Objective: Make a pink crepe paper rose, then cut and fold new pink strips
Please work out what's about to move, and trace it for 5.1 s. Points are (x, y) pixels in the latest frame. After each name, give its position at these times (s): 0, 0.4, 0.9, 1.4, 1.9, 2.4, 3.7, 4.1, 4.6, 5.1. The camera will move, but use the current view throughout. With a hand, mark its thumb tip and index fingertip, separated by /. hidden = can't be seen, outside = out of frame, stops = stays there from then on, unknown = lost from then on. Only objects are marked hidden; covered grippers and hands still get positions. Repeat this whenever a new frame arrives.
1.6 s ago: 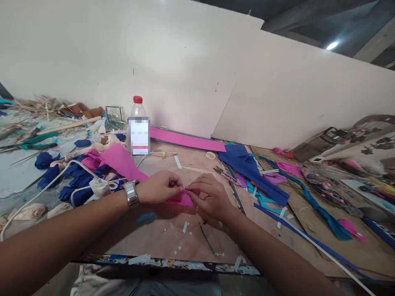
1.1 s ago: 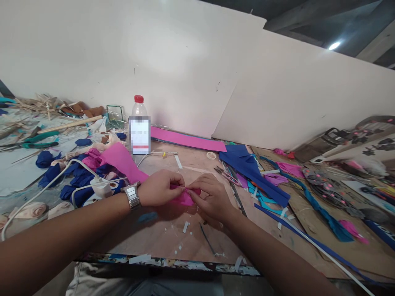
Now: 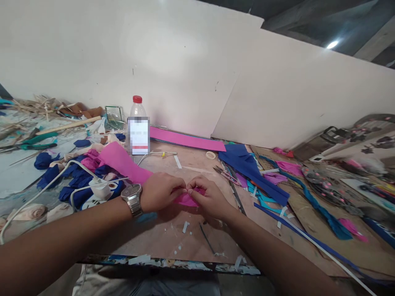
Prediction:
left hand: (186, 189)/(183, 192) (186, 189)/(182, 193) (184, 191)/(179, 196) (178, 191)/(181, 195) (184, 188)/(180, 194) (184, 188)/(183, 193) (186, 190)/(184, 193) (186, 191)/(182, 195) (182, 190)/(181, 196) (178, 192)/(177, 198)

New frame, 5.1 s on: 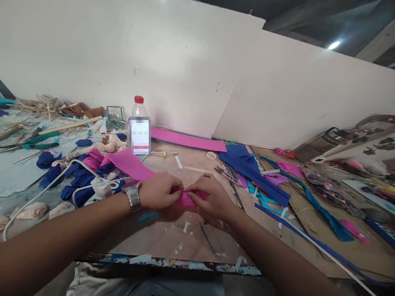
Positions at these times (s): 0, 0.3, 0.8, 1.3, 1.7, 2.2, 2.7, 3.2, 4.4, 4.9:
pink crepe paper strip with twisted edge: (147, 174) (147, 174) (147, 175) (147, 174) (148, 173) (149, 173) (149, 173) (149, 173) (177, 177) (182, 179)
left hand: (179, 192)/(178, 198) (176, 192)/(181, 197) (185, 189)/(181, 196) (186, 190)/(182, 196) (186, 190)/(183, 194) (187, 190)/(182, 192) (187, 192)/(184, 193) (188, 194)/(184, 195) (182, 170)/(180, 177) (183, 171)/(180, 178)
right hand: (188, 193)/(186, 194) (190, 193)/(186, 196) (190, 192)/(187, 196) (189, 191)/(187, 194) (189, 191)/(187, 192) (189, 190)/(189, 193) (191, 192)/(190, 196) (191, 193)/(191, 198) (206, 172)/(199, 173) (199, 178)/(196, 178)

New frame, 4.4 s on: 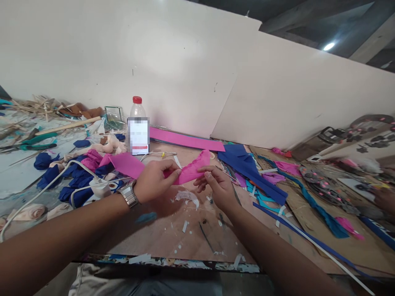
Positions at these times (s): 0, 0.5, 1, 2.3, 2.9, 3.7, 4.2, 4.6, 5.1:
pink crepe paper strip with twisted edge: (176, 177) (181, 178) (183, 178) (183, 181) (182, 181) (181, 182) (180, 181) (181, 183) (181, 185)
right hand: (205, 172)/(197, 173) (198, 178)/(195, 178) (192, 186)/(191, 184) (189, 191)/(186, 199) (187, 195)/(179, 193) (192, 186)/(188, 190) (194, 192)/(184, 194) (211, 169)/(207, 176) (216, 164)/(212, 164)

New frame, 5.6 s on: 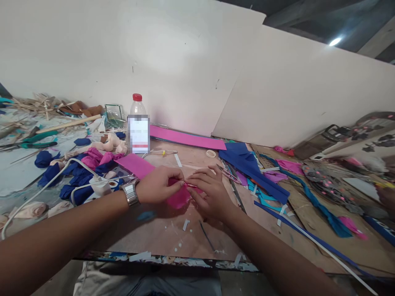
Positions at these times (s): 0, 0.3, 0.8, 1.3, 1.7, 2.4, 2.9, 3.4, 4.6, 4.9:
pink crepe paper strip with twisted edge: (180, 197) (184, 200) (186, 201) (187, 201) (189, 205) (188, 204) (185, 204) (185, 204) (189, 198) (190, 199)
left hand: (182, 184)/(182, 188) (185, 187)/(185, 190) (188, 188)/(186, 190) (186, 190)/(185, 192) (186, 194)/(184, 199) (184, 193)/(179, 199) (176, 191)/(179, 199) (185, 191)/(179, 199) (183, 189)/(179, 191) (185, 190)/(183, 192)
right hand: (188, 188)/(185, 185) (191, 186)/(190, 191) (189, 187)/(189, 192) (192, 191)/(192, 195) (194, 194)/(195, 200) (190, 193)/(187, 195) (189, 193)/(187, 194) (189, 193)/(187, 194) (189, 187)/(188, 189) (189, 187)/(190, 194)

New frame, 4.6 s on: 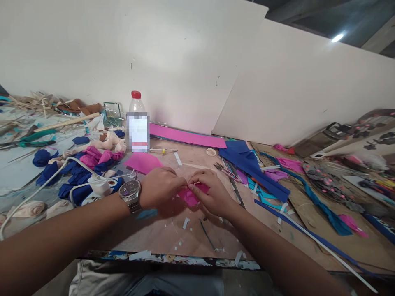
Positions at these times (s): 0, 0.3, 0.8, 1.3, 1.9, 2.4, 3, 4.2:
left hand: (183, 187)/(179, 189) (185, 189)/(183, 191) (186, 189)/(184, 191) (183, 188)/(184, 189) (177, 181)/(181, 183) (183, 187)/(180, 190) (178, 190)/(182, 197) (188, 188)/(184, 193)
right hand: (189, 185)/(188, 188) (189, 186)/(190, 193) (190, 187)/(189, 191) (195, 187)/(194, 189) (200, 181)/(201, 185) (196, 185)/(196, 188) (190, 190)/(189, 192) (191, 188)/(191, 191)

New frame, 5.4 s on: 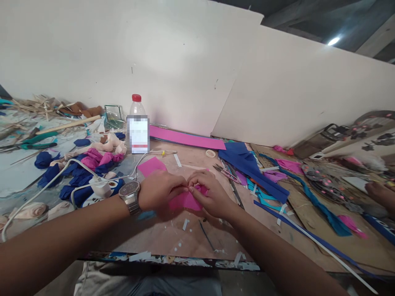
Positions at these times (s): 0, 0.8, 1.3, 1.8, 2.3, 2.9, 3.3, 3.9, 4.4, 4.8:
left hand: (187, 188)/(183, 189) (182, 190)/(176, 196) (177, 190)/(176, 196) (174, 188)/(177, 196) (182, 187)/(177, 194) (180, 195)/(177, 198) (186, 191)/(177, 198) (185, 190)/(178, 197) stops

